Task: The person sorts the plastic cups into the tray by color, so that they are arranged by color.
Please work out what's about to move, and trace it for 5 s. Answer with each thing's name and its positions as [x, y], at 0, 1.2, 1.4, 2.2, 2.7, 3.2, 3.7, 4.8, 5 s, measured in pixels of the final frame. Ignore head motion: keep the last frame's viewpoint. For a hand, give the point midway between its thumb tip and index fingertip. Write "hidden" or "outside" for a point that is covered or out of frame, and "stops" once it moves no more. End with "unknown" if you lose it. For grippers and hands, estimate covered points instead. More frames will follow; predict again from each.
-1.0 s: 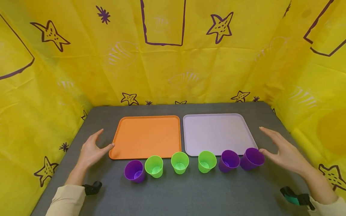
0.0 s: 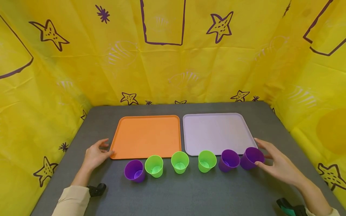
purple plastic cup: [252, 158] [252, 158] [252, 157] [249, 139] [237, 127] [218, 121] [200, 115] [156, 117] [150, 119]
right hand: [255, 153] [252, 156] [253, 155] [249, 138] [237, 126] [217, 120] [197, 114] [153, 115] [146, 117]

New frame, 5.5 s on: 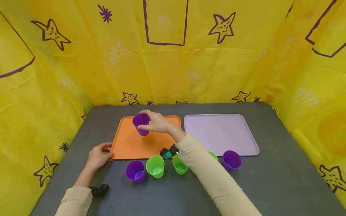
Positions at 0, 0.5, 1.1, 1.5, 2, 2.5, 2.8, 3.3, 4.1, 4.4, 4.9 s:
purple plastic cup: [141, 124] [135, 128] [129, 130] [128, 130] stops
right hand: [137, 121] [130, 125] [123, 128] [123, 127] [120, 126] [120, 122] [120, 124] [121, 137] [128, 161] [130, 169] [130, 173]

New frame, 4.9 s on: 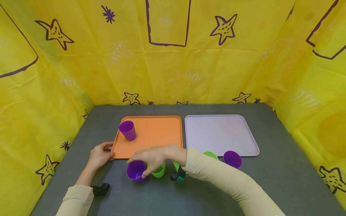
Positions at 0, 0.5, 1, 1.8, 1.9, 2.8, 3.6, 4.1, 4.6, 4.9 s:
purple plastic cup: [136, 171] [135, 171] [132, 164] [138, 143] [139, 140] [144, 131] [147, 130] stops
right hand: [132, 172] [130, 172] [127, 165] [133, 142] [134, 139] [140, 128] [143, 126] [143, 123] [145, 122] [146, 124]

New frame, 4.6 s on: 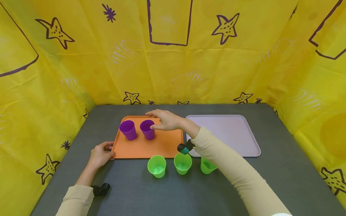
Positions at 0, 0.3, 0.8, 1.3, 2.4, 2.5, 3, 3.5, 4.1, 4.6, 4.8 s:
purple plastic cup: [235, 160] [235, 160] [235, 160] [235, 160] [235, 160] [235, 160] [233, 162] [233, 161] [233, 153] [223, 142] [219, 137]
right hand: [146, 122] [147, 124] [164, 123] [196, 129] [233, 153] [233, 155] [231, 160] [232, 160] [232, 151] [222, 141] [218, 136]

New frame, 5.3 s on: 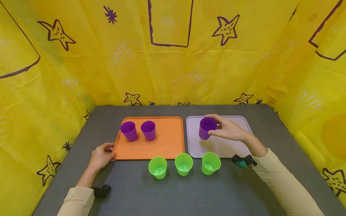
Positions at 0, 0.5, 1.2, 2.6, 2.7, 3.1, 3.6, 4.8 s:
purple plastic cup: [207, 128] [194, 121] [176, 121] [170, 129] stops
right hand: [205, 126] [192, 118] [172, 119] [166, 127] [166, 127] [164, 127] [168, 121] [218, 123]

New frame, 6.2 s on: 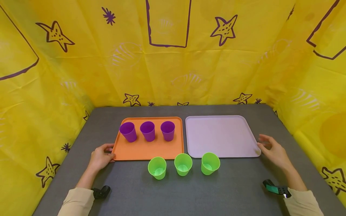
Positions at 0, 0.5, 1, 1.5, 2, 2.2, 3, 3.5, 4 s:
left hand: [111, 151] [111, 151] [111, 151] [111, 151] [112, 148] [118, 147] [145, 158] [155, 166] [157, 168]

